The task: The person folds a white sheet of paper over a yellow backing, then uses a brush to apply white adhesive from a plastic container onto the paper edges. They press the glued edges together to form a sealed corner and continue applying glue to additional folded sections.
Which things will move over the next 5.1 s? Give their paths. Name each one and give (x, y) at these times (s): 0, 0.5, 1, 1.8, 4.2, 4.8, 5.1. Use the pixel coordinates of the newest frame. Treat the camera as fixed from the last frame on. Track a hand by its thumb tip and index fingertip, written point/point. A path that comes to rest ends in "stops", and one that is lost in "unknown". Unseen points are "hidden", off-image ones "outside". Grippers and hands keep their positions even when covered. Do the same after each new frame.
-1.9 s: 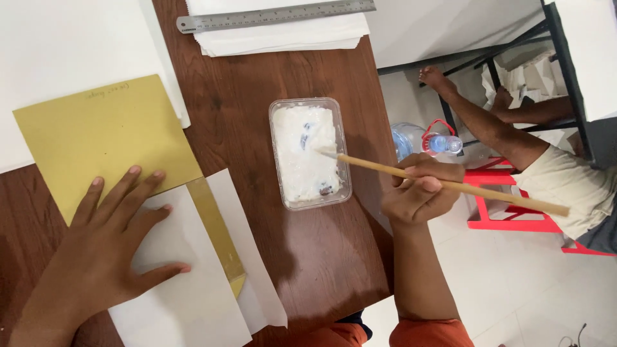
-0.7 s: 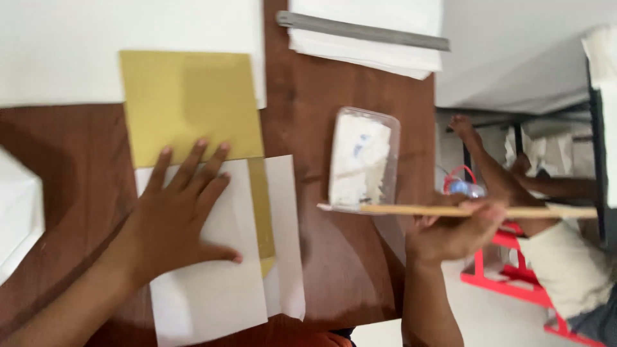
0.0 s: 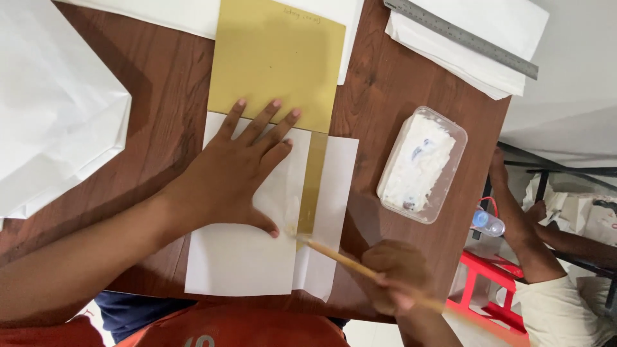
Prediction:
wooden glue brush: (410, 292) (392, 267) (420, 244) (414, 235) (450, 274) (536, 243) (536, 257)
folded white paper sheet: (270, 212) (271, 212) (272, 210) (273, 209) (278, 205) (282, 209) (284, 204)
left hand: (276, 238)/(286, 147) (275, 242)/(288, 145) (274, 244)/(289, 142) (276, 244)/(290, 141) (275, 246)/(296, 140) (291, 196)/(290, 140) (293, 194)/(289, 140)
right hand: (396, 289)/(380, 280) (400, 278)/(396, 269) (425, 246)/(405, 241) (428, 235)/(403, 237) (448, 280)/(430, 261) (579, 255)/(543, 241) (557, 262)/(537, 242)

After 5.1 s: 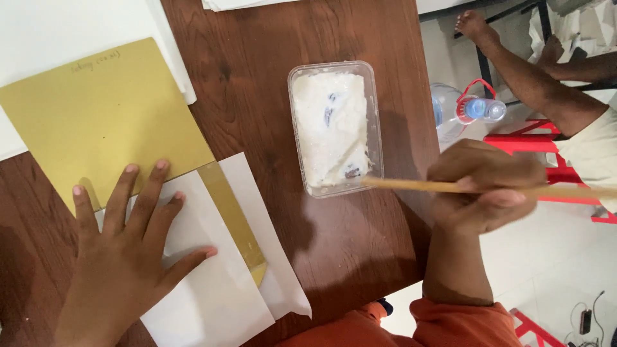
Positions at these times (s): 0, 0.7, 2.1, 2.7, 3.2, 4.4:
wooden glue brush: (487, 189) (488, 184) (323, 340) (350, 323) outside (342, 225)
left hand: (214, 248)/(176, 201) (218, 272)/(173, 199) (230, 287)/(179, 193) stops
right hand: (508, 190)/(486, 165) (465, 186)/(438, 165) outside outside/(332, 322) outside/(348, 341) (339, 228)/(333, 230)

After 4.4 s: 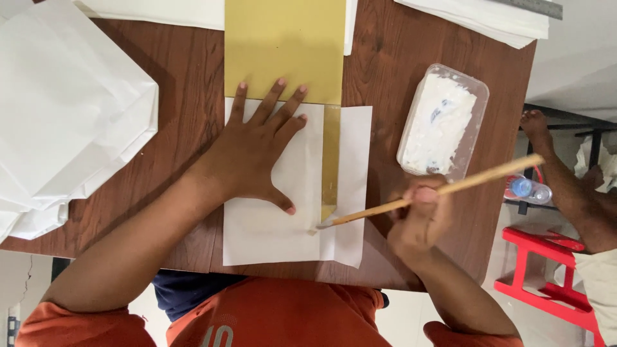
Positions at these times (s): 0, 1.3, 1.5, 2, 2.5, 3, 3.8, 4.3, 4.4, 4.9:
wooden glue brush: (426, 196) (406, 247) (470, 252) (457, 232) (408, 193) (434, 219) (494, 119) (466, 109) stops
folded white paper sheet: (295, 183) (297, 185) (296, 186) (294, 186) (293, 184) (294, 186) (292, 190) (292, 191) (290, 190) (285, 194)
left hand: (293, 216)/(304, 117) (293, 217)/(304, 120) (292, 217)/(303, 120) (292, 217)/(304, 119) (291, 213)/(305, 117) (291, 213)/(303, 116) (291, 212)/(302, 115) (289, 167)/(297, 123) (285, 166)/(295, 125) (282, 158)/(283, 132)
right hand: (425, 196)/(413, 199) (391, 253)/(384, 260) (450, 253)/(426, 250) (459, 235)/(432, 235) (405, 200)/(396, 183) (431, 216)/(411, 208) (539, 111)/(509, 123) (501, 104)/(476, 140) (495, 103)/(476, 140) (370, 196)/(374, 197)

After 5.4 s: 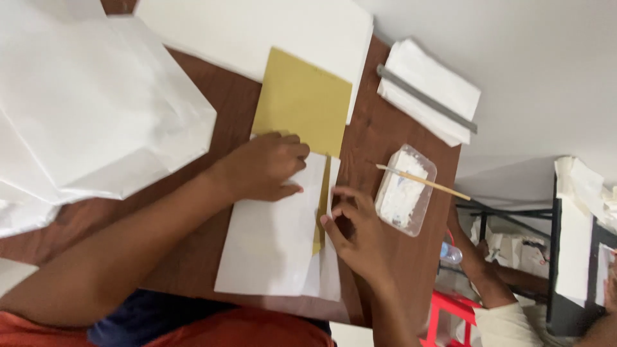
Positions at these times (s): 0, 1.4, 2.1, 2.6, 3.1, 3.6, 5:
left hand: (296, 191)/(295, 171) (307, 189)/(291, 177) (305, 175)/(318, 162) stops
right hand: (322, 219)/(335, 225) (314, 210)/(327, 227) (345, 241)/(359, 262) (306, 286)/(313, 293) (306, 287)/(309, 301) (305, 300)/(310, 304) (315, 299)/(309, 223)

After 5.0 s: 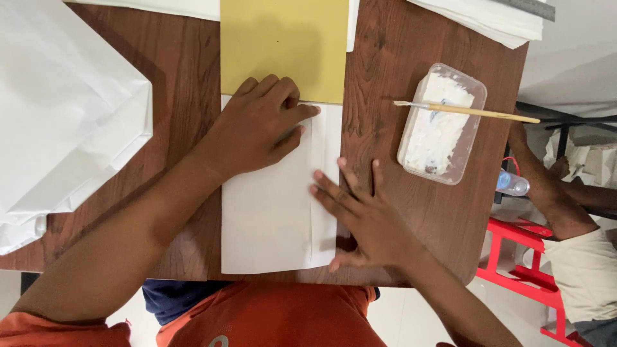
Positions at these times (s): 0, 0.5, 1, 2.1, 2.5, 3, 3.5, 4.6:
folded white paper sheet: (281, 186) (282, 186) (284, 187) (286, 189) (280, 207) (284, 191) (284, 177) (290, 164)
yellow backing card: (283, 46) (283, 46) (287, 48) (300, 49) (295, 74) (307, 36) stops
left hand: (299, 125)/(310, 111) (299, 125)/(310, 111) (303, 125)/(318, 111) (233, 252)/(280, 232) (238, 247)/(282, 202) (299, 206)/(299, 193) (303, 173)/(286, 179) (286, 151)/(285, 154)
right hand: (327, 270)/(312, 187) (329, 328)/(312, 237) (376, 309)/(357, 246) (397, 242)/(382, 229) (346, 241)/(337, 223) (317, 220)/(315, 217) (303, 183)/(312, 184) (302, 161)/(303, 164)

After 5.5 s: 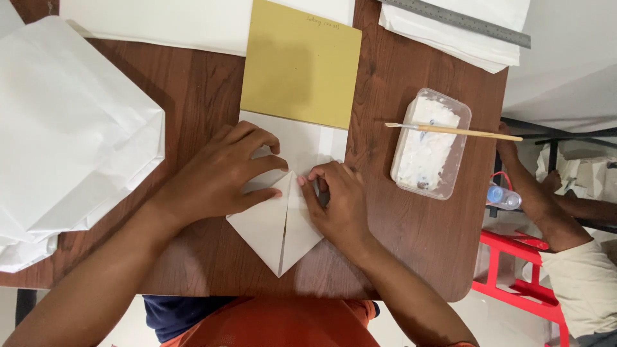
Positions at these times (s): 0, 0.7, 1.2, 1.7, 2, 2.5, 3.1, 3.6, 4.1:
wooden glue brush: (454, 131) (454, 131) (454, 131) (454, 131) (454, 131) (454, 131) (454, 132) (566, 201) (556, 234)
folded white paper sheet: (289, 185) (287, 183) (293, 185) (295, 187) (293, 187) (292, 188) (297, 188) (297, 177) (287, 170)
left hand: (275, 189)/(282, 171) (274, 196)/(292, 169) (276, 194)/(299, 167) (277, 196)/(303, 175) (277, 197)/(302, 173) (278, 197)/(298, 169) (300, 173)/(296, 171) (287, 167)/(284, 164) (280, 161)/(275, 162)
right hand: (303, 177)/(311, 180) (291, 229)/(282, 216) (276, 315)/(256, 240) (290, 304)/(282, 243) (285, 275)/(294, 212) (445, 194)/(432, 197) (509, 127)/(475, 128) (597, 214)/(552, 191) (580, 234)/(533, 217)

